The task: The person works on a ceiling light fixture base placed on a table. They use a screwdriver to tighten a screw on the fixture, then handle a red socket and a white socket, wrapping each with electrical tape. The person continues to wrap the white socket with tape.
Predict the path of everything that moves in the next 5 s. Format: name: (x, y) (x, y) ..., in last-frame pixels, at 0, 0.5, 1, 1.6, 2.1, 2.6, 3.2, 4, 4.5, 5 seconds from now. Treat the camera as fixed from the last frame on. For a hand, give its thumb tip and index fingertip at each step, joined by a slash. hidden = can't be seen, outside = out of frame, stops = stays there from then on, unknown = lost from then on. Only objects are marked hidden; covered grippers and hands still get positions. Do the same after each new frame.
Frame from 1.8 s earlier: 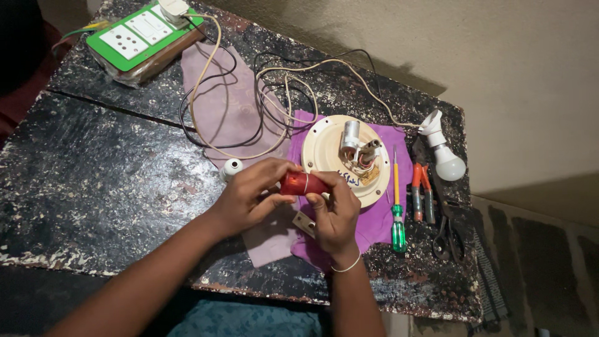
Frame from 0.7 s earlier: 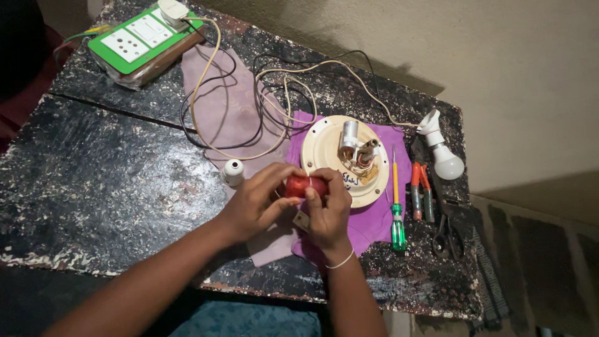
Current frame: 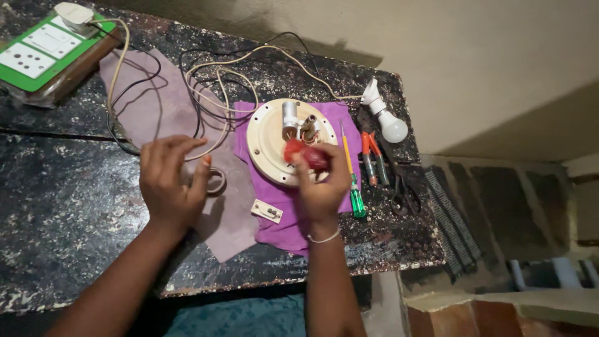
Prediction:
red bulb socket: (309, 155) (339, 189) (331, 187) stops
white socket cap with orange ring: (166, 168) (166, 168) (161, 162) (181, 162) (212, 158) (240, 146) (235, 155) (233, 163) stops
white socket sleeve: hidden hidden (182, 171) (211, 172) (241, 164) (258, 159) (260, 166) (257, 168) (252, 167) (252, 170)
left hand: (208, 158)/(203, 144) (177, 163)/(182, 136) (173, 160)/(182, 139) (201, 150)/(202, 137) (214, 156)/(226, 147) (243, 134)/(246, 139) (246, 151)/(244, 150) (242, 149)/(238, 158) (236, 148)/(231, 154) (230, 146)/(231, 155)
right hand: (296, 158)/(313, 152) (333, 177)/(348, 181) (337, 174)/(353, 172) (204, 188)/(220, 157) (248, 179)/(259, 158) (266, 166)/(265, 148) (263, 163)/(259, 155) (256, 173)/(261, 160) (255, 170)/(253, 156) (245, 179)/(250, 165)

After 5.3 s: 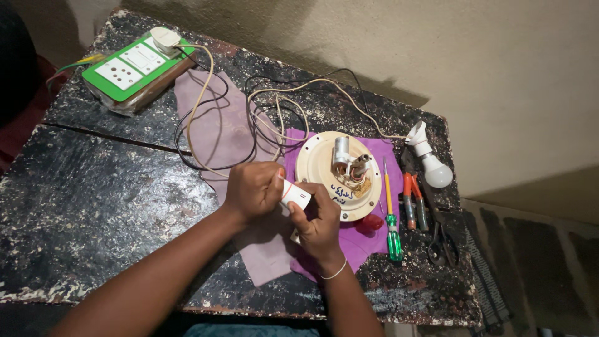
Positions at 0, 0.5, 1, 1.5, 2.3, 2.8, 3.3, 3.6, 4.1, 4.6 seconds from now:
white socket cap with orange ring: (285, 189) (283, 187) (285, 189) (279, 182) (291, 167) (299, 165) (298, 168) (313, 183) (327, 179) (321, 177)
white socket sleeve: (299, 197) (297, 194) (297, 198) (288, 193) (305, 184) (309, 185) (292, 182) (297, 189) (306, 178) (300, 173)
left hand: (283, 172)/(277, 182) (279, 171)/(275, 178) (282, 171)/(276, 179) (279, 163)/(270, 181) (292, 171)/(290, 160) (296, 184)/(299, 165) (302, 185)/(293, 159) (305, 195)/(308, 170) (309, 194)/(308, 164) (301, 181)/(304, 157)
right hand: (290, 203)/(296, 188) (289, 205)/(291, 188) (285, 207)/(293, 189) (275, 205)/(291, 177) (300, 196)/(312, 177) (296, 196)/(317, 177) (305, 188)/(318, 169) (308, 187)/(320, 176) (332, 182)/(332, 174) (317, 188)/(325, 170)

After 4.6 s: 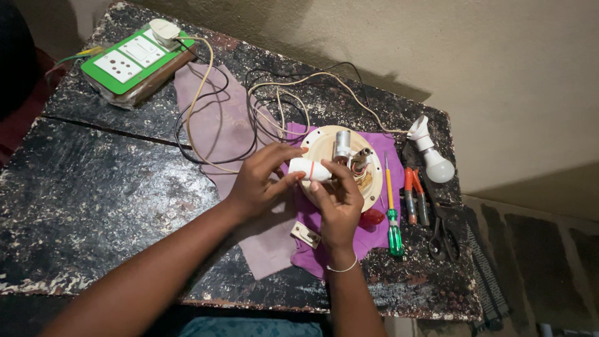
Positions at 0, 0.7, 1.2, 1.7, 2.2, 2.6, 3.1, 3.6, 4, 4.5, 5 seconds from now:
right hand: (317, 184)/(324, 166) (317, 179)/(320, 163) (319, 179)/(318, 162) (317, 179)/(320, 160) (315, 181)/(317, 161) (311, 184)/(316, 163) (311, 184)/(315, 163) (312, 189)/(319, 161) (308, 186)/(311, 163) stops

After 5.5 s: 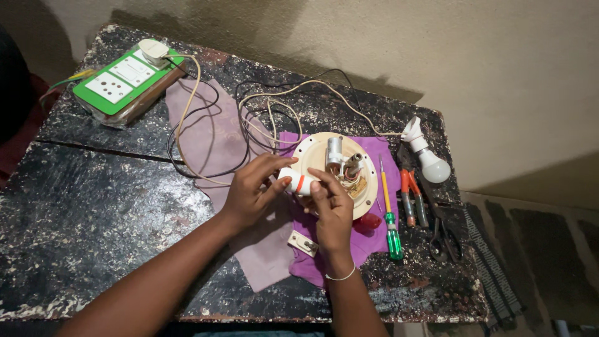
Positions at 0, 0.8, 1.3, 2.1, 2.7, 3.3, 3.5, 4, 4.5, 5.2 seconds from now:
right hand: (314, 184)/(309, 171) (304, 193)/(308, 172) (305, 195)/(309, 171) (299, 194)/(305, 170) (299, 195)/(305, 170) (304, 195)/(314, 167) (305, 188)/(304, 169) stops

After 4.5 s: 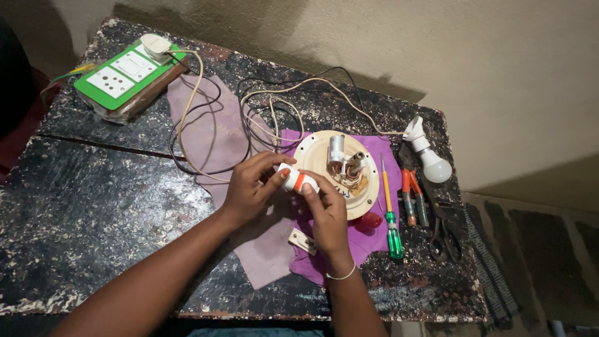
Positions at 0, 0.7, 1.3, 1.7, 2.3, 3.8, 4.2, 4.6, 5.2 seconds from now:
white socket cap with orange ring: (307, 184) (306, 184) (307, 184) (306, 184) (307, 182) (304, 178) (308, 179) (336, 184) (326, 179)
white socket sleeve: (287, 176) (287, 175) (288, 176) (288, 175) (287, 172) (282, 168) (275, 163) (261, 151) (269, 149)
left hand: (286, 172)/(290, 161) (287, 171)/(290, 160) (287, 171)/(290, 160) (287, 170)/(291, 160) (286, 170)/(281, 172) (278, 164)/(282, 172) (264, 150)/(278, 165) (245, 135)/(269, 150) (258, 135)/(269, 149)
right hand: (303, 187)/(300, 169) (303, 187)/(306, 167) (305, 188)/(305, 170) (304, 187)/(304, 171) (302, 191)/(305, 171) (304, 193)/(308, 173) (319, 191)/(318, 172) (355, 183)/(332, 183) (342, 187)/(332, 170)

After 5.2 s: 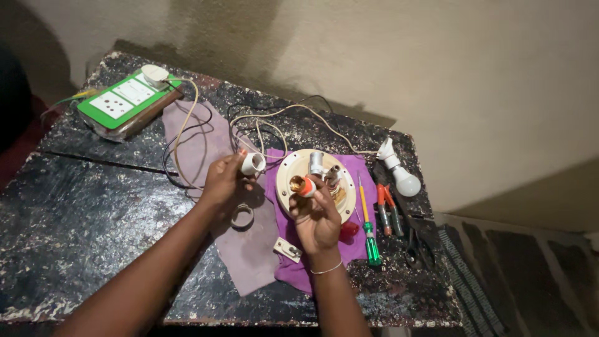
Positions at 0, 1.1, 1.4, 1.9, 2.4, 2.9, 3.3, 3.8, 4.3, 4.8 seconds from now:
white socket cap with orange ring: (304, 187) (291, 172) (289, 171) (287, 171) (282, 173) (280, 176) (286, 176) (281, 170) stops
white socket sleeve: (253, 164) (262, 164) (261, 162) (262, 169) (267, 169) (266, 172) (272, 170) (265, 165) stops
left hand: (243, 151)/(253, 164) (252, 150)/(260, 166) (251, 149)/(256, 165) (255, 154)/(268, 161) (259, 156)/(270, 164) (260, 156)/(269, 167) (268, 159)/(271, 159) (260, 154)/(265, 155) stops
right hand: (319, 193)/(310, 179) (286, 181)/(296, 166) (285, 181)/(295, 167) (285, 180)/(292, 165) (281, 182)/(288, 166) (277, 186)/(283, 170) (281, 182)/(289, 163) stops

